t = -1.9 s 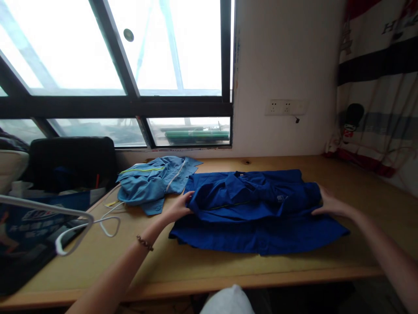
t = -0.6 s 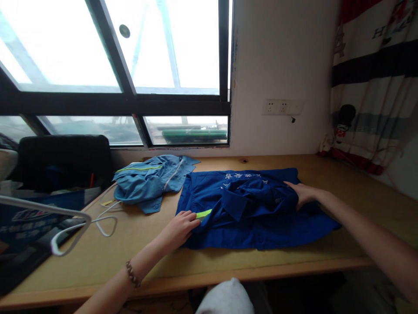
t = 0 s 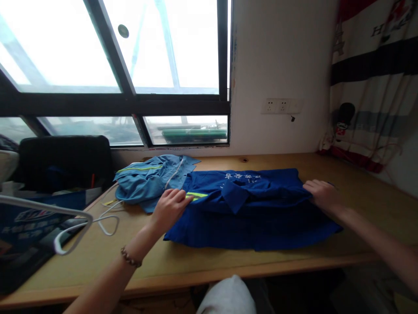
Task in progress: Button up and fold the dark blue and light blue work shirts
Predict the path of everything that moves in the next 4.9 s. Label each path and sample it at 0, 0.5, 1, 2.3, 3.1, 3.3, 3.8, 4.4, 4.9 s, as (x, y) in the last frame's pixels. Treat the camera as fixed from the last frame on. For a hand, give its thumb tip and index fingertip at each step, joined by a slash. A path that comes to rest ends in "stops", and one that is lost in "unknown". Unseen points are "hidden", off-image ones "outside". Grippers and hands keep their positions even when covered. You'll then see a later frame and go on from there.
dark blue work shirt: (251, 209) (250, 216) (247, 225) (251, 218) stops
left hand: (186, 204)/(194, 200) (171, 228)/(182, 220) (166, 226)/(176, 216) (235, 204)/(232, 207) (224, 215)/(229, 210) (225, 212)/(226, 206) (219, 209)/(220, 206) (243, 241)/(235, 239) (224, 240)/(223, 217)
right hand: (308, 195)/(305, 194) (328, 232)/(308, 221) (344, 279)/(316, 250) (276, 211)/(263, 211) (294, 232)/(292, 225) (298, 229)/(298, 226) (292, 227)/(292, 214) (266, 231)/(266, 233) (295, 234)/(293, 211)

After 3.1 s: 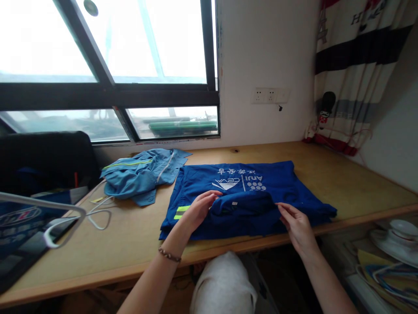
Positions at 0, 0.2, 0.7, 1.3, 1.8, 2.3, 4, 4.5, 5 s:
dark blue work shirt: (240, 198) (239, 198) (235, 202) (238, 200) (237, 199) (255, 198) hidden (274, 173) (274, 173)
left hand: (216, 198)/(221, 195) (216, 197)/(218, 191) (212, 195)/(213, 193) (235, 221)/(227, 220) (217, 222)/(215, 202) (208, 188)/(214, 177) (228, 213)/(233, 204) (202, 189)/(204, 182) (174, 178)/(175, 180)
right hand: (279, 208)/(277, 203) (282, 206)/(282, 203) (277, 204)/(278, 194) (255, 211)/(255, 213) (280, 211)/(279, 192) (297, 230)/(287, 226) unknown

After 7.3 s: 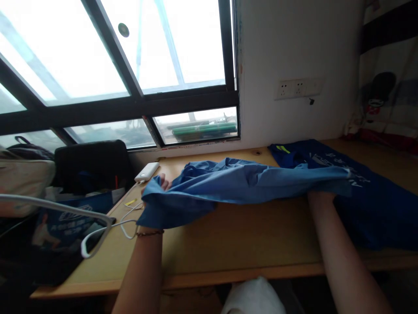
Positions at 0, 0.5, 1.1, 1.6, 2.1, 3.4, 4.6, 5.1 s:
light blue work shirt: hidden (256, 225) (230, 239) (243, 225) (244, 230) (241, 226) (242, 229) (242, 229)

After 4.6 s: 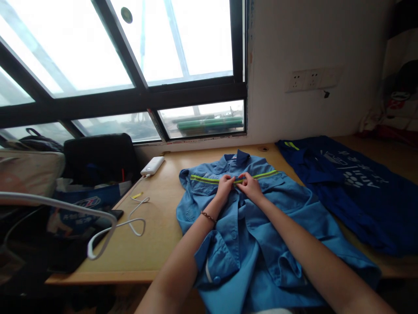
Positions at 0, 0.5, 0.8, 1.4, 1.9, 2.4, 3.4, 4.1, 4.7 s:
left hand: (237, 177)/(233, 179) (235, 178)/(231, 178) (238, 180)/(234, 179) (239, 181)/(233, 178) (238, 182)/(232, 178) (236, 183)/(231, 178) (236, 180)/(230, 174) (232, 173)/(233, 168) (233, 196)/(232, 190)
right hand: (238, 184)/(239, 179) (238, 186)/(235, 175) (239, 182)/(237, 179) (241, 183)/(240, 182) (241, 183)/(240, 182) (240, 182)/(240, 180) (240, 182)/(236, 174) (234, 198)/(237, 191) (241, 197)/(240, 197)

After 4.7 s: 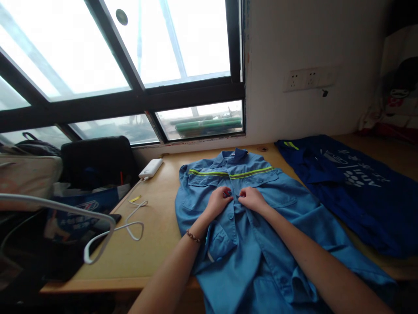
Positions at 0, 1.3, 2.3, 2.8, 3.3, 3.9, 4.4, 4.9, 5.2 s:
light blue work shirt: (250, 227) (250, 228) (251, 228) (251, 228) (252, 228) (252, 228) (252, 227) (251, 216) (251, 217)
left hand: (232, 198)/(231, 192) (235, 191)/(231, 192) (235, 192)/(233, 193) (232, 191)/(227, 189) (233, 192)/(228, 188) (233, 194)/(225, 189) (236, 193)/(232, 187) (235, 183)/(233, 175) (232, 198)/(231, 190)
right hand: (240, 199)/(239, 198) (238, 187)/(235, 191) (237, 191)/(234, 190) (235, 196)/(232, 194) (234, 195)/(233, 191) (232, 199)/(231, 187) (242, 186)/(239, 185) (242, 210)/(246, 206) (247, 201)/(247, 205)

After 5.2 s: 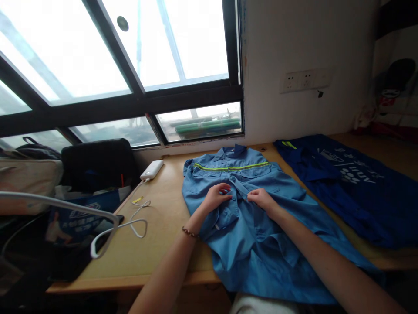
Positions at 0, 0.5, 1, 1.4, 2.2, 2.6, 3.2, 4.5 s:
light blue work shirt: (251, 215) (250, 216) (250, 216) (250, 216) (252, 215) (252, 215) (252, 215) (247, 193)
left hand: (232, 197)/(232, 189) (236, 205)/(236, 209) (243, 202)/(237, 203) (242, 196)/(238, 195) (241, 193)/(235, 191) (239, 192)/(233, 190) (241, 192)/(234, 188) (238, 184)/(233, 169)
right hand: (247, 199)/(248, 202) (253, 192)/(247, 194) (248, 194)/(242, 195) (246, 195)/(242, 193) (243, 200)/(243, 193) (244, 199)/(238, 190) (243, 201)/(238, 188) (245, 199)/(245, 196)

